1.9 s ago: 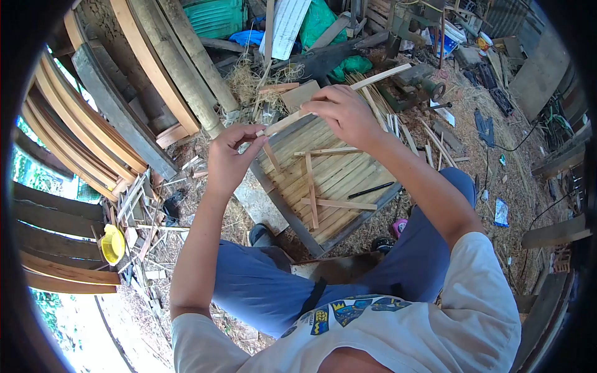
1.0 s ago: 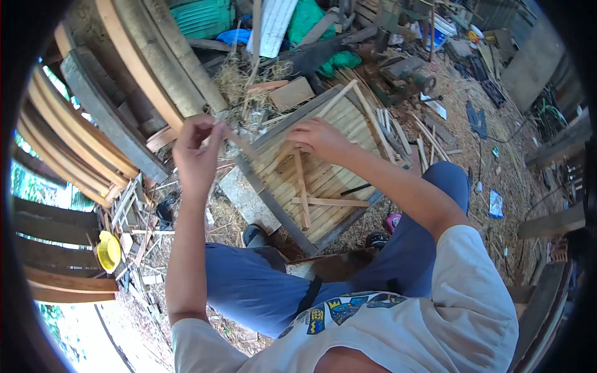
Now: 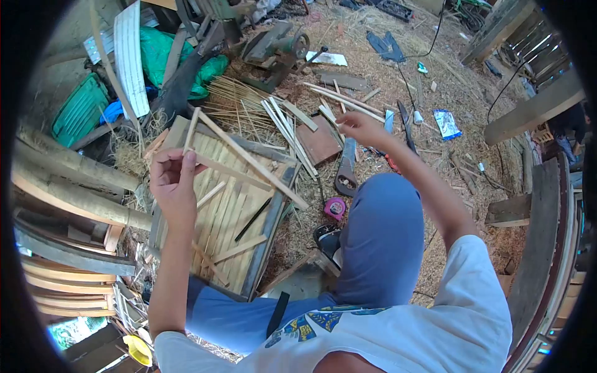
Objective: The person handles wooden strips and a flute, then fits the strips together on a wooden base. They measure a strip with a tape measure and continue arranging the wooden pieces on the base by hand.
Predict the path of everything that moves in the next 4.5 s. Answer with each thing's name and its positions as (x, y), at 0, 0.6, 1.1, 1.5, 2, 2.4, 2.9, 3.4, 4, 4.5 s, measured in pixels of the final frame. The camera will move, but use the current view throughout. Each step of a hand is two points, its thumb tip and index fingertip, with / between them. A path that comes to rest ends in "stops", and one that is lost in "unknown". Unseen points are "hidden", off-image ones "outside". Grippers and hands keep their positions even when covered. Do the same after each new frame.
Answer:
short wooden strip: (229, 172) (252, 135) (248, 137) (244, 135) (247, 135) (232, 129) (129, 205) (118, 258) (124, 262) (124, 263)
long pale wooden strip: (291, 131) (291, 131) (290, 126) (286, 129) (286, 120) (312, 82) (220, 80) (162, 234) (198, 260) (195, 259)
left hand: (189, 152)/(184, 151) (214, 118)/(210, 113) (209, 123)/(204, 117) (205, 123)/(200, 117) (209, 121)/(204, 115) (193, 117)/(187, 112) (109, 201)/(102, 201) (102, 252)/(101, 253) (111, 255)/(108, 255) (114, 260)/(109, 256)
right hand: (340, 131)/(338, 123) (306, 154)/(305, 148) (291, 136)/(290, 131) (290, 135)/(291, 129) (285, 123)/(286, 118) (314, 81)/(308, 80) (249, 98)/(225, 77) (148, 261)/(125, 243) (183, 279)/(162, 269) (179, 281)/(156, 271)

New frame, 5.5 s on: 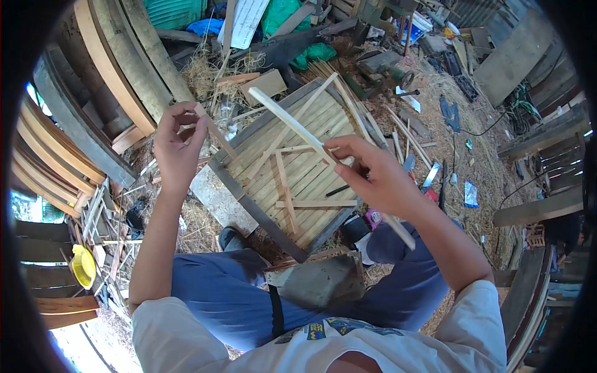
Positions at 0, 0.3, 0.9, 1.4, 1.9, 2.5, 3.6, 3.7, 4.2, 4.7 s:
short wooden strip: (218, 135) (199, 132) (221, 138) (231, 141) (222, 141) (219, 148) (228, 144) stops
long wooden strip with drilled holes: (291, 125) (291, 125) (291, 125) (288, 126) (281, 118) (330, 142) (335, 149) (334, 149) (334, 155) (339, 163)
long pale wooden strip: (333, 159) (315, 164) (299, 182) stops
left hand: (203, 121)/(195, 106) (181, 118)/(170, 103) (212, 124)/(206, 109) (224, 122)/(219, 111) (205, 125)/(209, 118) (203, 134)/(207, 118) (214, 126)/(217, 117) (214, 127)/(217, 117) (210, 125)/(215, 112) (216, 121)/(225, 111)
right hand: (340, 170)/(331, 146) (325, 169)/(306, 164) (307, 184)/(297, 181) (303, 137)/(291, 129) (295, 122)/(280, 121) (327, 158)/(309, 139) (336, 167)/(316, 147) (336, 168)/(316, 148) (336, 175)/(313, 153) (339, 184)/(317, 157)

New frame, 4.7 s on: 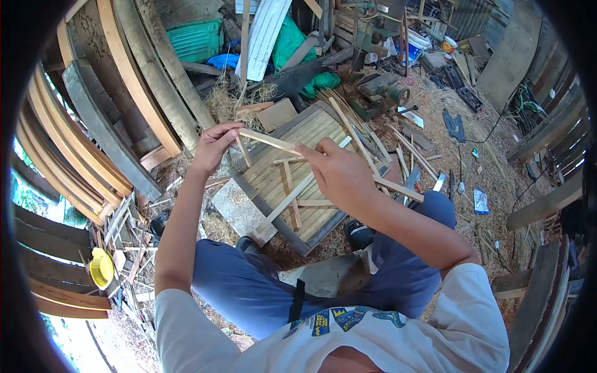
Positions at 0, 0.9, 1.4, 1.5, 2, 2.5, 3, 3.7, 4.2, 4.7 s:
short wooden strip: (243, 151) (236, 148) (236, 148) (238, 147) (237, 143) (251, 155) (259, 168) (261, 169) (260, 172) (255, 166)
long wooden strip with drilled holes: (331, 162) (302, 164) (307, 167) (308, 165) (322, 146) (355, 125) (358, 132) (356, 135) (351, 127) (351, 127)
left hand: (235, 131)/(241, 124) (217, 126)/(224, 122) (215, 125)/(223, 123) (216, 124)/(224, 122) (219, 120)/(228, 116) (230, 120)/(232, 122) (245, 132)/(244, 134) (246, 137)/(246, 137) (241, 146)/(239, 144) (234, 138)/(234, 134)
right hand: (321, 168)/(303, 148) (333, 184)/(311, 148) (332, 180)/(321, 173) (334, 181)/(324, 176) (352, 162)/(346, 163) (370, 153)/(374, 150) (372, 160)/(375, 155) (368, 162)/(371, 153) (341, 168)/(333, 153) (335, 164)/(325, 154)

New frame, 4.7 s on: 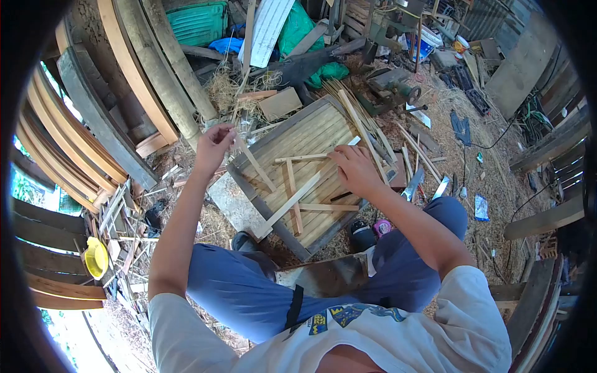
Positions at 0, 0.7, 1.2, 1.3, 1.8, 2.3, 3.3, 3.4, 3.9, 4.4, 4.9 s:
short wooden strip: (256, 164) (239, 138) (238, 136) (238, 135) (240, 135) (239, 134) (237, 142) (236, 142) (238, 142) (239, 143) (245, 144)
long wooden strip with drilled holes: (360, 130) (360, 130) (360, 130) (360, 130) (360, 130) (360, 130) (364, 136) (364, 136) (329, 183) (321, 201) (326, 186)
long pale wooden strip: (308, 186) (313, 175) (326, 130) (332, 123) (338, 134) (328, 161) stops
left hand: (234, 133)/(234, 128) (226, 118)/(224, 112) (222, 116)/(222, 110) (222, 115)/(222, 109) (226, 115)/(225, 107) (225, 114)/(224, 107) (222, 119)/(218, 114) (223, 119)/(218, 113) (224, 117)/(221, 112) (225, 118)/(222, 113) (235, 128)/(234, 114)
right hand: (342, 168)/(333, 156) (345, 163)/(341, 155) (370, 146)/(371, 142) (375, 144)/(375, 140) (364, 165)/(368, 159) (349, 184)/(353, 174) (374, 160)/(379, 151) (376, 157)/(380, 149) (337, 198)/(340, 193) (331, 217)/(333, 209) (336, 210)/(340, 198)

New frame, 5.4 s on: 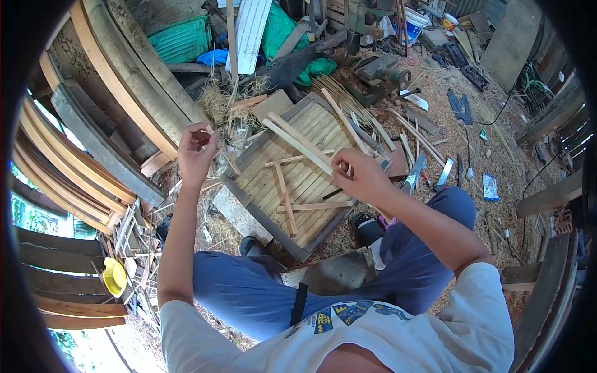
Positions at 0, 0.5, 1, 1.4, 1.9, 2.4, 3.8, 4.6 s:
short wooden strip: (227, 157) (230, 161) (252, 180) (252, 174) stops
long wooden strip with drilled holes: (325, 159) (318, 156) (321, 146) (321, 161) (366, 153) (354, 169) (333, 126) (327, 92)
pink and teal tape measure: (386, 220) (386, 220) (386, 220) (386, 220) (386, 220) (386, 216) (424, 75) (402, 83)
black pen: (333, 193) (333, 193) (333, 193) (333, 193) (333, 193) (333, 193) (487, 84) (433, 77)
left hand: (216, 138)/(207, 126) (212, 144)/(206, 135) (229, 160)/(225, 156) (288, 153)/(285, 138) (315, 160)/(311, 159) (313, 184)/(308, 187) (320, 128)/(336, 134) (345, 123)/(343, 120)
right hand: (336, 175)/(338, 166) (325, 166)/(325, 161) (334, 162)/(338, 152) (342, 171)/(346, 163) (418, 176)/(420, 173) (383, 223)/(388, 207) (425, 67)/(415, 57) (399, 83)/(391, 79)

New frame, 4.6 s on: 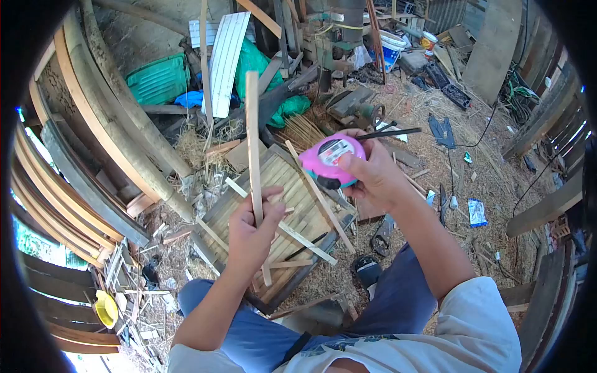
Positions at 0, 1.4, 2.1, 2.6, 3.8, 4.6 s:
long wooden strip with drilled holes: (255, 177) (250, 203) (202, 211) (203, 204) (258, 197) (252, 190)
pink and teal tape measure: (333, 160) (314, 225) (334, 286) (350, 286) (334, 278) (324, 282)
left hand: (279, 204)/(281, 198) (261, 209)/(261, 218) (211, 228)/(222, 237) (198, 208)/(219, 221) (245, 214)/(270, 220) (241, 212)/(265, 219)
right hand: (333, 159)/(334, 144) (318, 242)/(297, 205) (316, 287)/(316, 286) (326, 278)/(326, 285) (317, 259)/(313, 270) (306, 259)/(301, 273)

